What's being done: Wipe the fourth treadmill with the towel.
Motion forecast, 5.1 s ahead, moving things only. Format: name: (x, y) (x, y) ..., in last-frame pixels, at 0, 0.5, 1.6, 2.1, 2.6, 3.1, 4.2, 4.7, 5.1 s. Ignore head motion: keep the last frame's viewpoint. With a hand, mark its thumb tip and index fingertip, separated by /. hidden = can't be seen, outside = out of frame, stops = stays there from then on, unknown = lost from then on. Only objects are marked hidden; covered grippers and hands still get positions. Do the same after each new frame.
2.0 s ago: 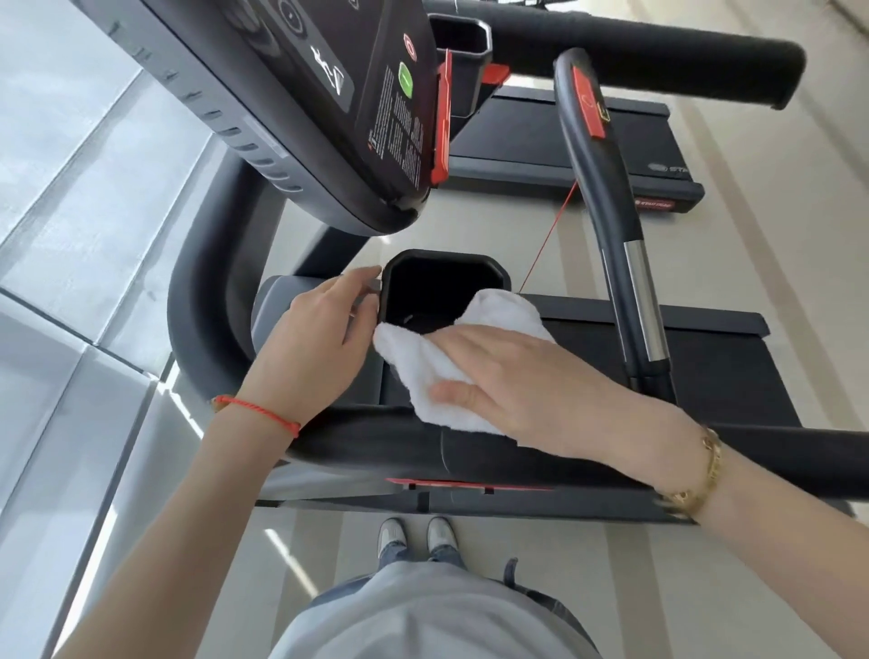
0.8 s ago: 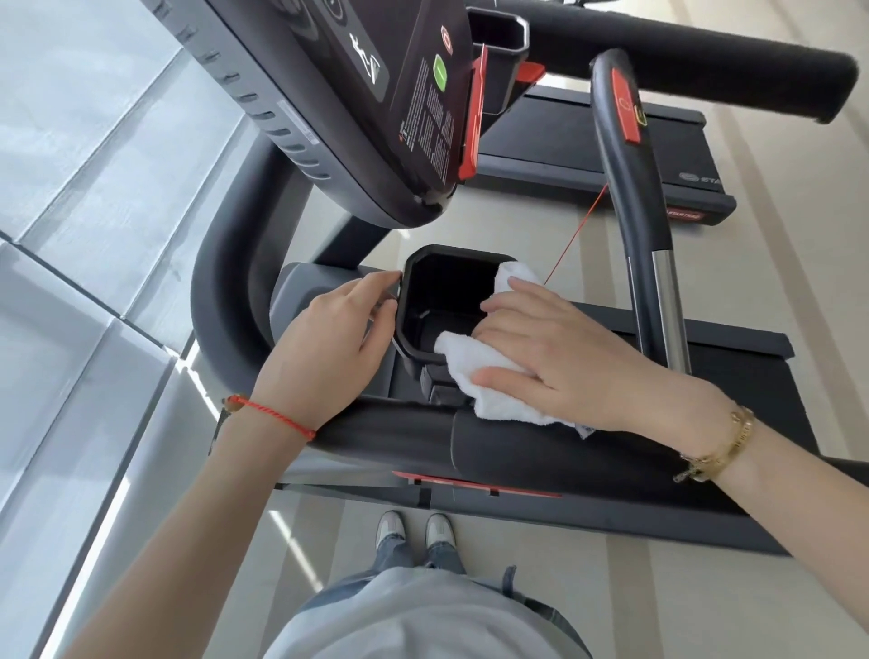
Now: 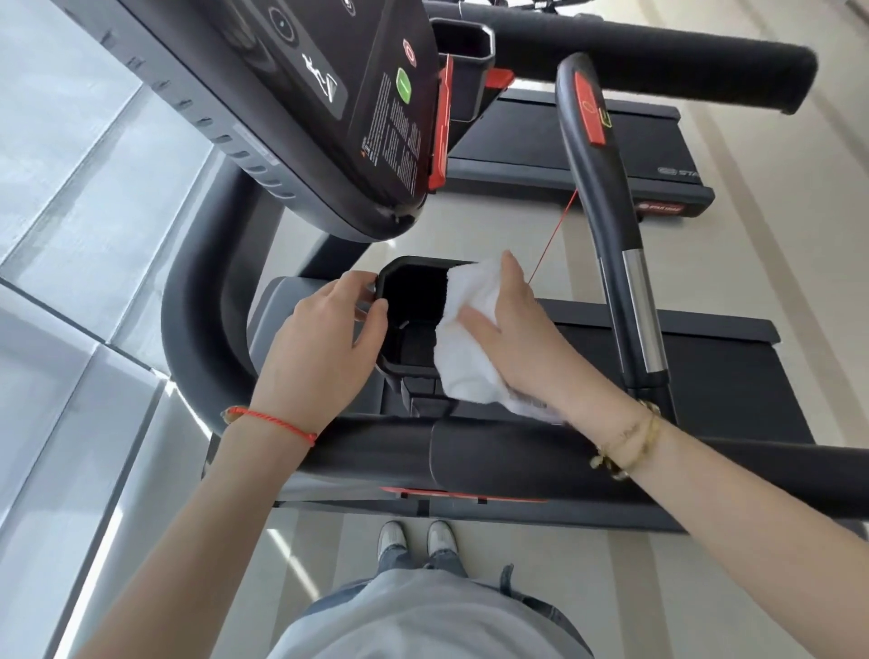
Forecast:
white towel: (478, 334) (477, 334) (443, 308) (465, 311) (478, 313) (449, 305) (498, 344) (481, 377) (449, 378)
left hand: (380, 299)/(377, 276) (381, 304)/(378, 277) (379, 304)/(377, 276) (381, 304)/(379, 275) (382, 305)/(380, 276) (381, 306)/(379, 277) (381, 306)/(380, 280) (370, 283)/(384, 273) (368, 286)/(387, 271)
right hand: (467, 306)/(502, 249) (465, 305)/(491, 286) (409, 280)/(419, 266) (439, 291)/(444, 272) (451, 289)/(465, 281) (415, 283)/(414, 266) (500, 323)/(491, 269) (470, 387)/(440, 342) (451, 336)/(443, 379)

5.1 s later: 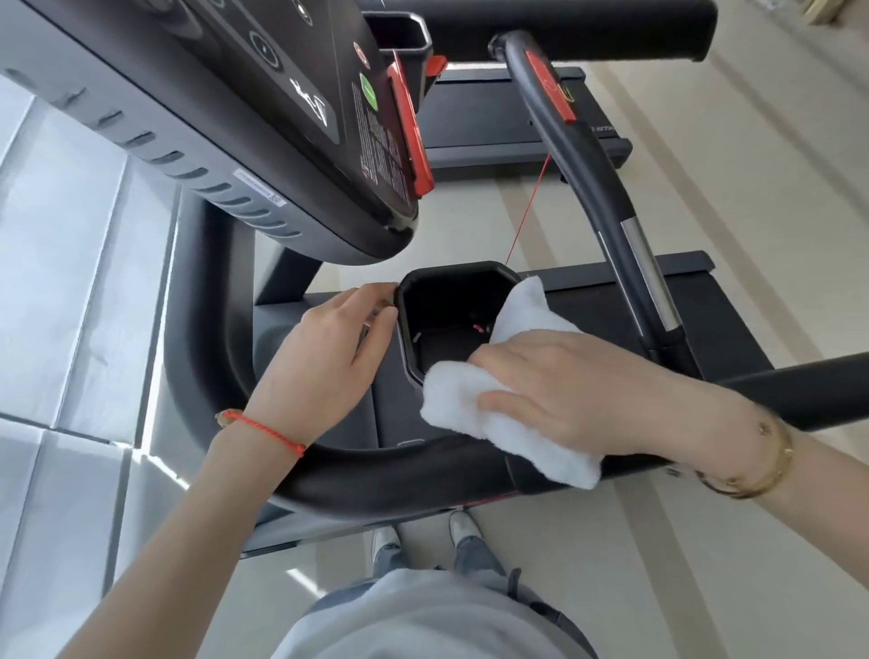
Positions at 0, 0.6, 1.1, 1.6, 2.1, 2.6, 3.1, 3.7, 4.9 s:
white towel: (505, 387) (466, 394) (425, 371) (447, 383) (512, 354) (485, 308) (478, 302) (484, 301) (550, 395)
left hand: (388, 311)/(399, 290) (381, 318)/(397, 290) (360, 316)/(381, 281) (377, 330)/(390, 301) (408, 329)/(394, 300) (412, 320)/(393, 298) (415, 324)/(398, 295) (412, 326)/(399, 294) (413, 362)/(407, 328)
right hand: (503, 346)/(493, 388) (421, 372)/(449, 401) (376, 334)/(413, 340) (388, 373)/(438, 370) (513, 358)/(538, 284) (486, 290)/(473, 245) (469, 287)/(429, 253) (484, 278)/(441, 247) (563, 382)/(525, 332)

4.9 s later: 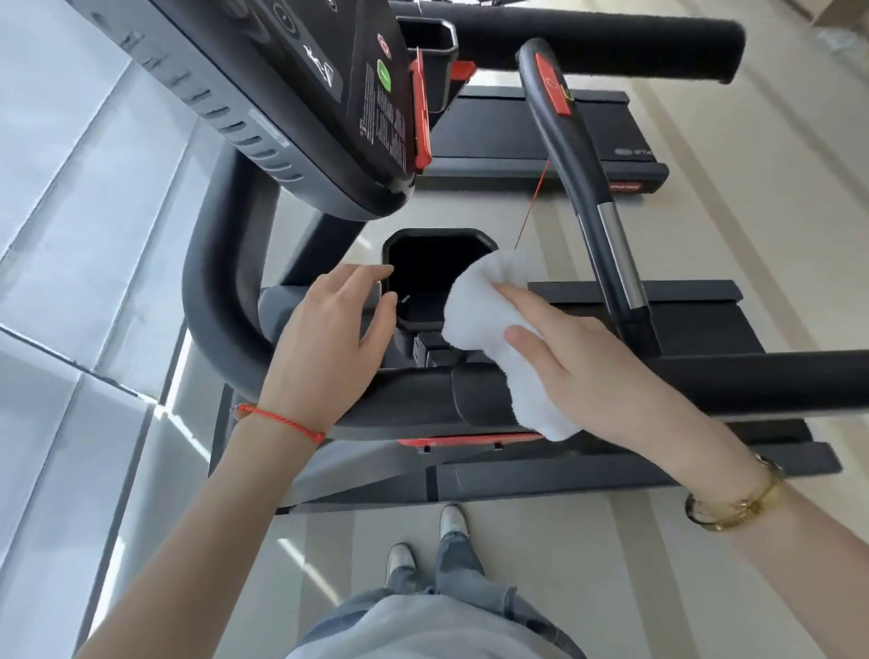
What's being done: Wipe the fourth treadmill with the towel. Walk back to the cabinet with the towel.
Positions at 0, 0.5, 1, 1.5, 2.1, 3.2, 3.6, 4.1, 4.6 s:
white towel: (502, 337) (559, 381) (707, 378) outside outside outside outside outside outside
left hand: (386, 296)/(388, 270) (466, 360)/(481, 347) (612, 381)/(611, 367) (820, 381)/(799, 366) outside outside outside outside outside
right hand: (512, 324)/(488, 282) (526, 381)/(538, 355) (681, 376)/(682, 350) outside outside outside outside outside outside

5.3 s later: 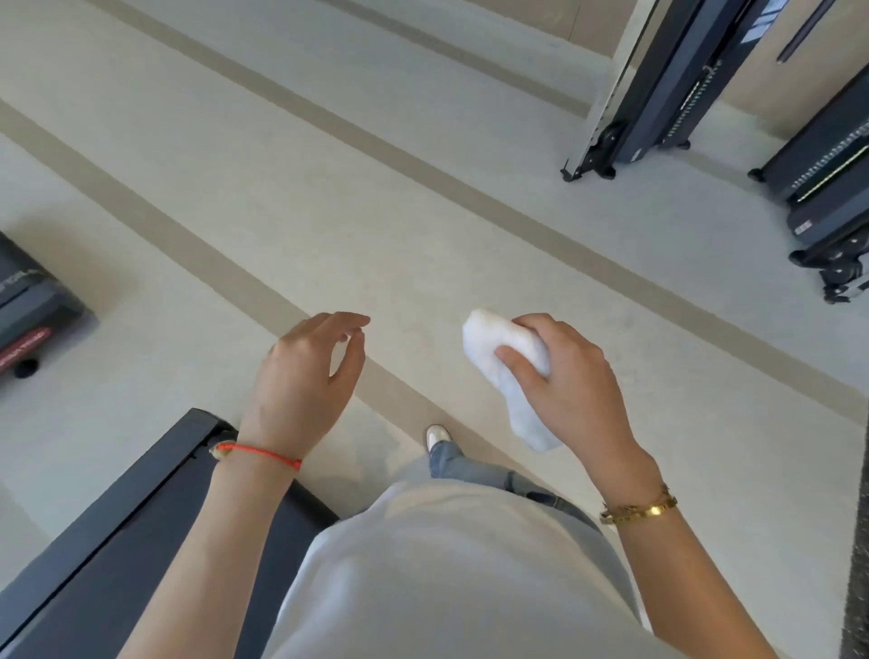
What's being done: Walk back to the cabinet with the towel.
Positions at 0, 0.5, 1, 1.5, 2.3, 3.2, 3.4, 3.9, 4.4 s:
white towel: (512, 370) (422, 148) (312, 20) outside outside outside outside outside outside
left hand: (352, 338)/(365, 322) (295, 134)/(304, 135) (208, 0)/(217, 1) outside outside outside outside outside outside
right hand: (508, 349)/(512, 334) (415, 132)/(418, 132) (304, 4)/(308, 7) outside outside outside outside outside outside

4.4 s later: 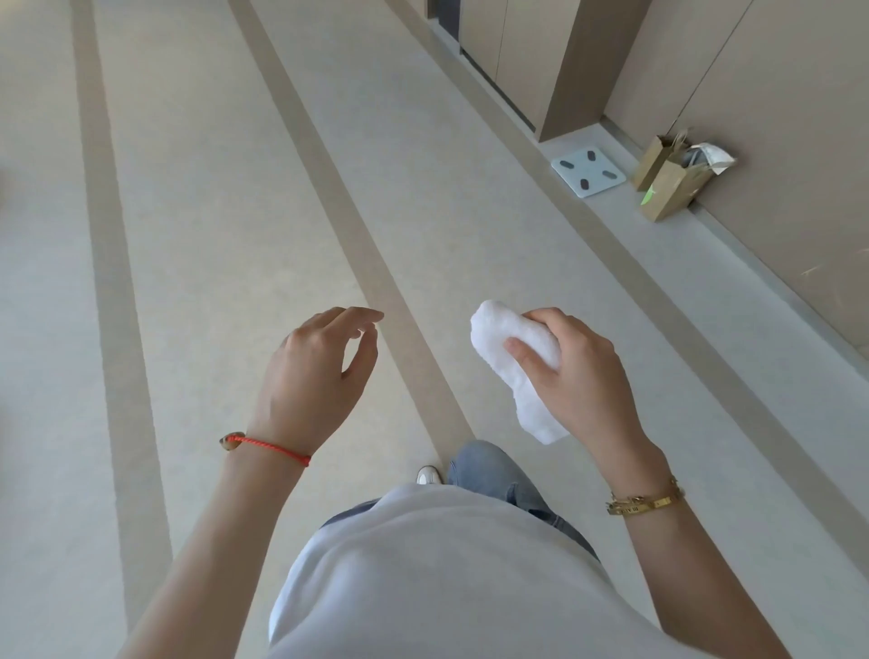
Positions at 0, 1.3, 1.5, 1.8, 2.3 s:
white towel: (519, 363) outside outside outside outside
left hand: (364, 334)/(379, 321) outside outside outside outside
right hand: (515, 341)/(523, 333) outside outside outside outside

